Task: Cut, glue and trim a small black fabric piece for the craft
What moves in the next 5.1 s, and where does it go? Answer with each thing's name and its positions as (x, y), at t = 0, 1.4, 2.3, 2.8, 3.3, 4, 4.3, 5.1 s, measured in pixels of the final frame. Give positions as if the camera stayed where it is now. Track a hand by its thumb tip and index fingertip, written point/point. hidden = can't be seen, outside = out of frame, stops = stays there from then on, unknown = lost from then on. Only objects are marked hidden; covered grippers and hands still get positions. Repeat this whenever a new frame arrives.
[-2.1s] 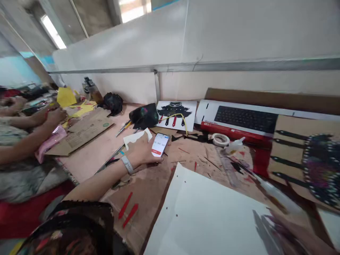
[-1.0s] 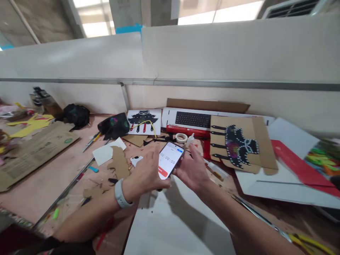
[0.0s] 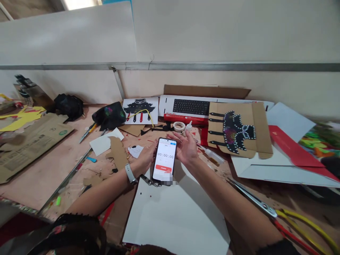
smartphone: (165, 159) (141, 121) (137, 114) (137, 116) stops
left hand: (160, 139)/(165, 142) (134, 104)/(139, 110) (129, 101)/(130, 101) unknown
right hand: (185, 131)/(175, 132) (176, 137)/(170, 139) (172, 142)/(168, 144) (171, 143)/(168, 144) (171, 143)/(168, 144) (196, 167)/(191, 166) (205, 184)/(200, 180) (209, 185)/(204, 180)

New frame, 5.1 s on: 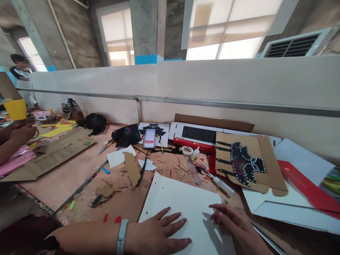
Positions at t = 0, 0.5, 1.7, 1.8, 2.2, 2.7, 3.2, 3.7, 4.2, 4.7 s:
glue bottle with yellow label: (223, 186) (223, 186) (228, 182) (226, 185) (220, 193) (228, 195) (213, 201) (203, 199) (207, 195) (210, 195)
left hand: outside/(194, 242) outside/(196, 243) outside/(195, 242) outside/(195, 242) outside/(194, 240) (173, 254)/(192, 242) (177, 251)/(193, 245) outside/(194, 244) outside/(193, 240) unknown
right hand: (217, 213)/(212, 209) (252, 208)/(248, 204) (231, 186)/(227, 182) (230, 186)/(227, 184) (220, 187)/(214, 189) (226, 187)/(218, 188) (213, 192)/(212, 198) (204, 195)/(204, 196) (208, 194)/(208, 197) (214, 184)/(220, 201)

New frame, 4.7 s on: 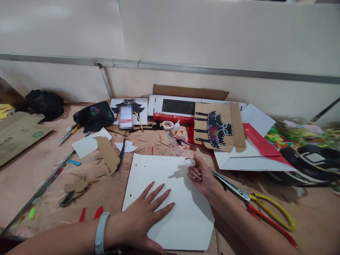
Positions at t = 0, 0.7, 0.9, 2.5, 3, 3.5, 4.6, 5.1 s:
glue bottle with yellow label: (190, 163) (181, 156) (182, 152) (169, 137) (167, 134) hidden (153, 134) (153, 134)
large scalloped cardboard cutout: (108, 154) (108, 154) (108, 154) (108, 153) (89, 147) hidden (179, 174) (177, 176)
right hand: (193, 153)/(198, 166) (184, 148)/(187, 156) (187, 147)/(186, 151) (164, 140)/(165, 133) (161, 140)/(162, 135) unknown

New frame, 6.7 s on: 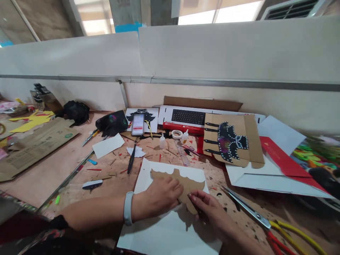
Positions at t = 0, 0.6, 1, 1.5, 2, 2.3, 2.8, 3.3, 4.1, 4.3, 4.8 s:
large scalloped cardboard cutout: (180, 181) (176, 182) (176, 182) (176, 182) (176, 182) (176, 182) (176, 182) (171, 191) (177, 200) stops
small wing-shaped cardboard cutout: hidden hidden (169, 194) (165, 194) (163, 182) (163, 185) (165, 197) (163, 180) (169, 173) (168, 171) (166, 172)
small wing-shaped cardboard cutout: hidden (183, 200) (201, 184) (189, 189) (189, 233) (183, 233) stops
small black-faced cardboard piece: hidden hidden (174, 201) (174, 201) (174, 201) (172, 200) (176, 193) (181, 186) (188, 179) stops
left hand: (178, 204)/(180, 191) (184, 199)/(182, 190) (168, 194)/(165, 192) (165, 192)/(161, 192) (160, 185)/(159, 177) (162, 183)/(159, 180) (165, 193)/(162, 190) (162, 177)/(162, 177) (166, 170)/(169, 169) (166, 169)/(168, 170) (164, 212)/(170, 195)
right hand: (189, 195)/(188, 198) (189, 197)/(187, 205) (203, 182)/(204, 192) (194, 190)/(193, 190) (190, 217)/(193, 225) (178, 205)/(176, 201) (179, 195)/(175, 195) (185, 187)/(181, 188) (189, 178)/(188, 181) stops

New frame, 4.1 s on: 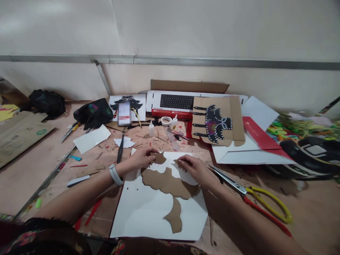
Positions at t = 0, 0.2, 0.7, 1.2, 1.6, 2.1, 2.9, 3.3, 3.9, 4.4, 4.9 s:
left hand: (157, 157)/(159, 155) (156, 156)/(159, 156) (157, 195)/(162, 179) (154, 187)/(155, 182) (155, 168)/(155, 169) (158, 165)/(157, 166) (156, 162)/(155, 164) (140, 139)/(145, 138) (155, 171)/(159, 164) (154, 193)/(168, 171) (168, 171)/(170, 148)

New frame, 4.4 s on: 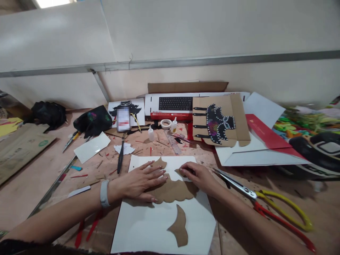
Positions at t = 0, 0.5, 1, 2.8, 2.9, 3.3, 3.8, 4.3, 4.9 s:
narrow pointed black cardboard strip: (80, 191) (80, 191) (80, 191) hidden (87, 188) (84, 189) (127, 191) (183, 193) (171, 190)
left hand: (156, 203)/(169, 178) (170, 178)/(171, 153) (157, 208)/(163, 170) unknown
right hand: (182, 170)/(182, 173) (183, 171)/(181, 174) (183, 170)/(182, 169) (190, 189)/(184, 168) (191, 187)/(186, 167) (191, 185)/(185, 167) (192, 185)/(185, 169) (190, 186)/(188, 190) (186, 187)/(187, 190)

